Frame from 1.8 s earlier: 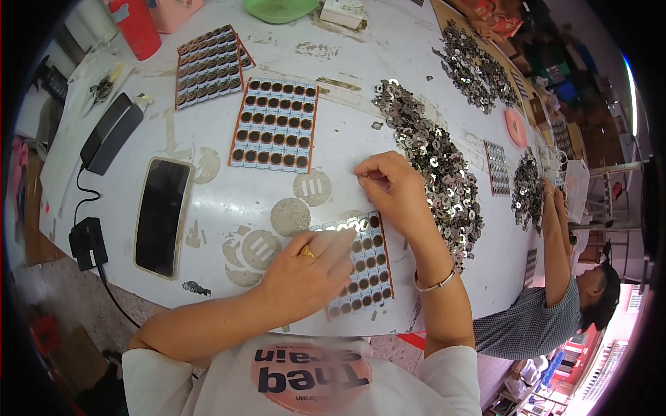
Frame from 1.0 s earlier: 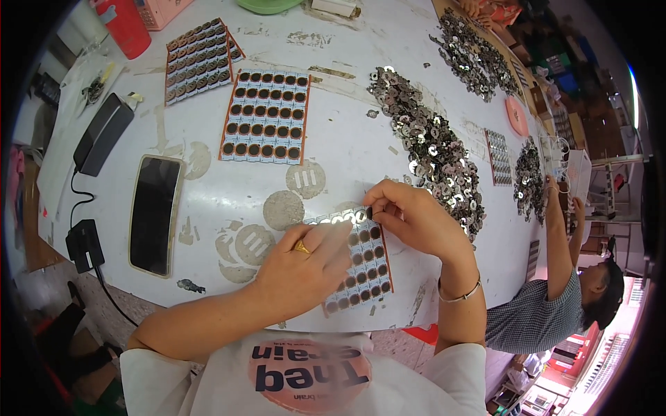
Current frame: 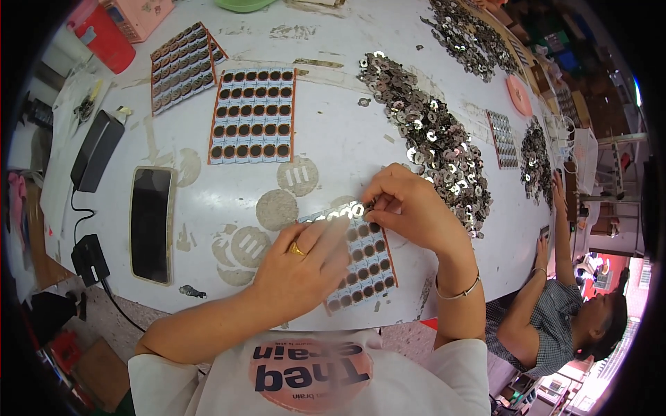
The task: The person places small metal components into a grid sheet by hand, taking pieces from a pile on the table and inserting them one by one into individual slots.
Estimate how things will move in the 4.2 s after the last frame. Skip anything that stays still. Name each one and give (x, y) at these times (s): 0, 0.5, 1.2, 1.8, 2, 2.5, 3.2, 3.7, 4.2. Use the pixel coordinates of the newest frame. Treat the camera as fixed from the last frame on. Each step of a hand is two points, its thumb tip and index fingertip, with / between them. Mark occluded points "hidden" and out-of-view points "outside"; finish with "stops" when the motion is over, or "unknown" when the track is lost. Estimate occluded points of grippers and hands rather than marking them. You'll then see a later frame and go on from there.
small metal disc with tabs: (363, 102) (363, 102) (363, 102) (363, 102) (364, 103) (339, 203) (317, 245) stops
left hand: (337, 274)/(338, 248) (336, 274)/(338, 249) (339, 273)/(339, 248) (338, 273)/(337, 252) (346, 278)/(341, 250) (323, 268)/(316, 232) (320, 273)/(307, 229) (326, 276)/(305, 225) (325, 278)/(306, 226)
right hand: (373, 213)/(369, 199) (376, 218)/(373, 205) (375, 210)/(372, 201) (383, 181)/(384, 176) (372, 113)/(368, 103) (347, 193)/(340, 181) (335, 253)/(320, 237) (325, 251)/(325, 237) (325, 257)/(326, 237)

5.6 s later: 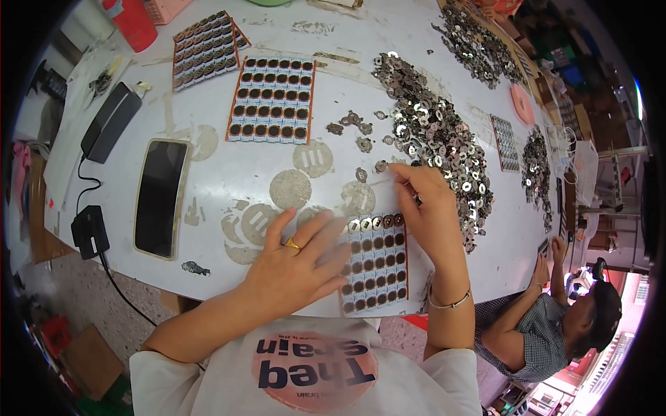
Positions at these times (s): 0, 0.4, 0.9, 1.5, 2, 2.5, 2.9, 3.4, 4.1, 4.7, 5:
blue grid sheet with orange edges: (374, 264) (374, 264) (370, 265) (371, 266) (371, 266) (368, 254) stops
small metal disc with tabs: (362, 175) (356, 174) (355, 244) (359, 245) (355, 246) hidden hidden hidden hidden hidden hidden
small metal disc with tabs: hidden hidden (381, 166) (381, 166) (381, 166) (385, 168) (354, 254) (359, 236) (360, 236) (358, 240) hidden
left hand: (339, 283)/(341, 254) (332, 283)/(340, 263) (335, 286)/(342, 266) (344, 296)/(345, 267) (343, 295)/(343, 269) (343, 291)/(338, 263) (338, 268)/(337, 255) (339, 280)/(342, 259) (333, 282)/(340, 263) (339, 281)/(335, 271) (342, 280)/(338, 268)
right hand: (400, 188)/(393, 167) (365, 178)/(358, 163) (368, 249)/(358, 243) (363, 251)/(360, 232) (368, 253)/(372, 242) (392, 181)/(390, 164) (359, 262)/(352, 241) (367, 242)/(366, 233) (366, 244)/(370, 237) (384, 177)/(375, 157) (389, 176)/(375, 159)

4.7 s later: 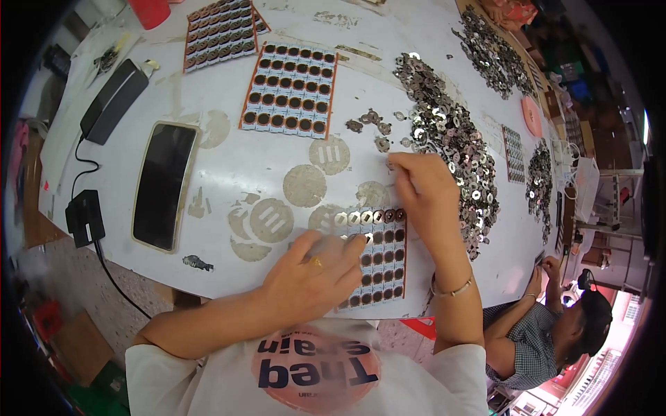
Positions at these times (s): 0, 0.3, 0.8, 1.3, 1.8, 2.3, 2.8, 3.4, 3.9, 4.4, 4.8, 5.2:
small metal disc with tabs: (391, 165) (386, 153) hidden hidden hidden hidden hidden hidden (383, 235) stops
left hand: (346, 279)/(343, 269) (349, 278)/(346, 265) (388, 261)/(381, 247) (394, 257)/(384, 244) (392, 268)/(380, 256) (382, 283)/(387, 253) (379, 270)/(381, 244) (358, 283)/(361, 264) (352, 284)/(358, 264) (359, 282)/(360, 264) (357, 281)/(357, 273) (357, 278)/(354, 268)
right hand: (398, 176)/(392, 155) (403, 176)/(391, 157) (406, 219)/(400, 214) (399, 213)/(393, 207) (393, 219)/(389, 214) (392, 218)/(389, 211) (388, 217)/(384, 209) (407, 224)/(404, 216) (385, 242)/(384, 229) (386, 246)/(388, 228) (401, 222)/(400, 209) (400, 165)/(397, 146)

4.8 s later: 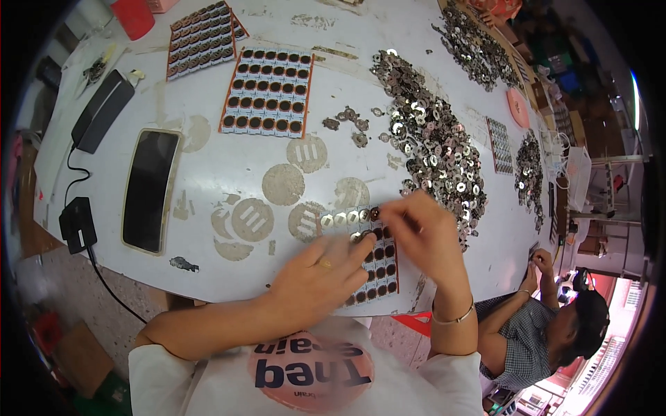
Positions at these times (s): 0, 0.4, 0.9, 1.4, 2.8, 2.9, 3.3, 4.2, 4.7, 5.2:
small metal disc with tabs: hidden (371, 149) (409, 182) (400, 232) (375, 229) stops
small metal disc with tabs: hidden hidden (368, 167) (368, 167) (368, 167) (368, 168) (366, 178) (380, 227) (385, 221) (385, 221)
small metal disc with tabs: hidden hidden hidden hidden hidden hidden hidden (363, 180) (363, 180) (365, 208)
left hand: (343, 281)/(342, 273) (343, 278)/(338, 268) (348, 273)/(355, 255) (351, 270)/(355, 249) (351, 311)/(354, 267) (352, 311)/(352, 268) (350, 302)/(347, 268) (347, 302)/(348, 268) (352, 300)/(349, 268) (355, 269)/(358, 238)
right hand: (384, 220)/(382, 207) (381, 163)/(377, 145) (408, 189)/(405, 168) (388, 240)/(386, 223) (382, 217)/(379, 203) (380, 186)/(378, 170) (378, 184)/(372, 164) (377, 237)/(378, 223) (395, 214)/(390, 196) (370, 206)/(368, 186)

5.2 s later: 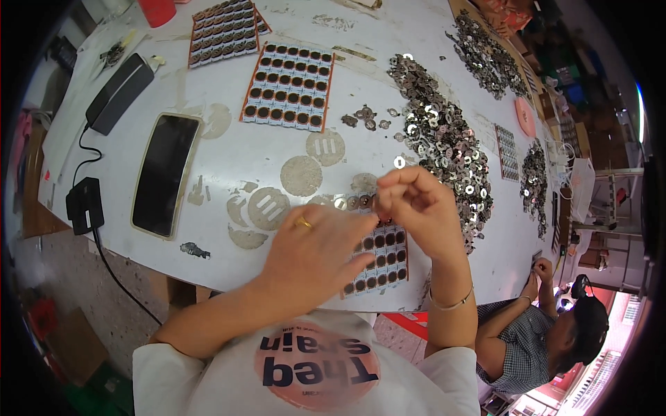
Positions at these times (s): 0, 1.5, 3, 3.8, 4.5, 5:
small metal disc with tabs: (400, 162) (400, 162) (359, 235) hidden hidden hidden
small metal disc with tabs: hidden hidden hidden (375, 156) (380, 149) (361, 239)
left hand: (366, 263)/(371, 231) (342, 280)/(343, 234) (346, 301)/(346, 251) stops
right hand: (381, 201)/(381, 182) (397, 192)/(397, 177) (370, 235)/(370, 222) (393, 160)/(384, 148) (391, 161)/(389, 150) (374, 249)/(368, 241)

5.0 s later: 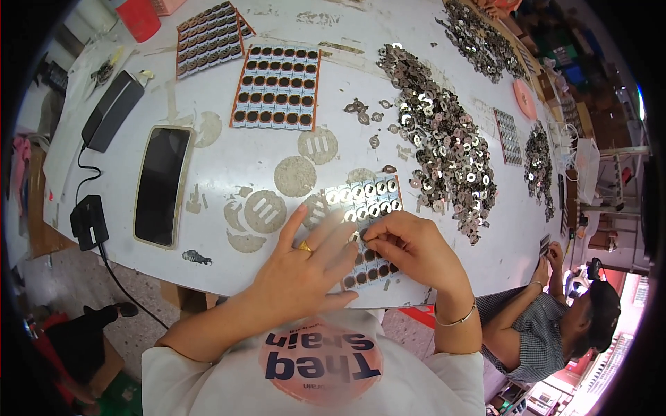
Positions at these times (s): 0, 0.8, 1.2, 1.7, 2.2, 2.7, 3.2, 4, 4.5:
small metal disc with tabs: hidden hidden (372, 158) (378, 169) (383, 255) (359, 311) (348, 309) (392, 305) (372, 283)
left hand: (349, 295)/(348, 253) (349, 294)/(350, 252) (350, 288)/(347, 252) (350, 287)/(350, 251) (356, 273)/(356, 242) (336, 271)/(339, 251) (335, 278)/(340, 259) (359, 309)/(361, 290) (359, 288)/(360, 276)
right hand: (376, 245)/(369, 237) (389, 204)/(385, 192) (391, 170)/(383, 156) (379, 178)/(372, 158) (381, 264)/(384, 244) (381, 288)/(377, 277) (360, 334)/(351, 322) (386, 307)/(395, 288) (372, 281)/(378, 258)

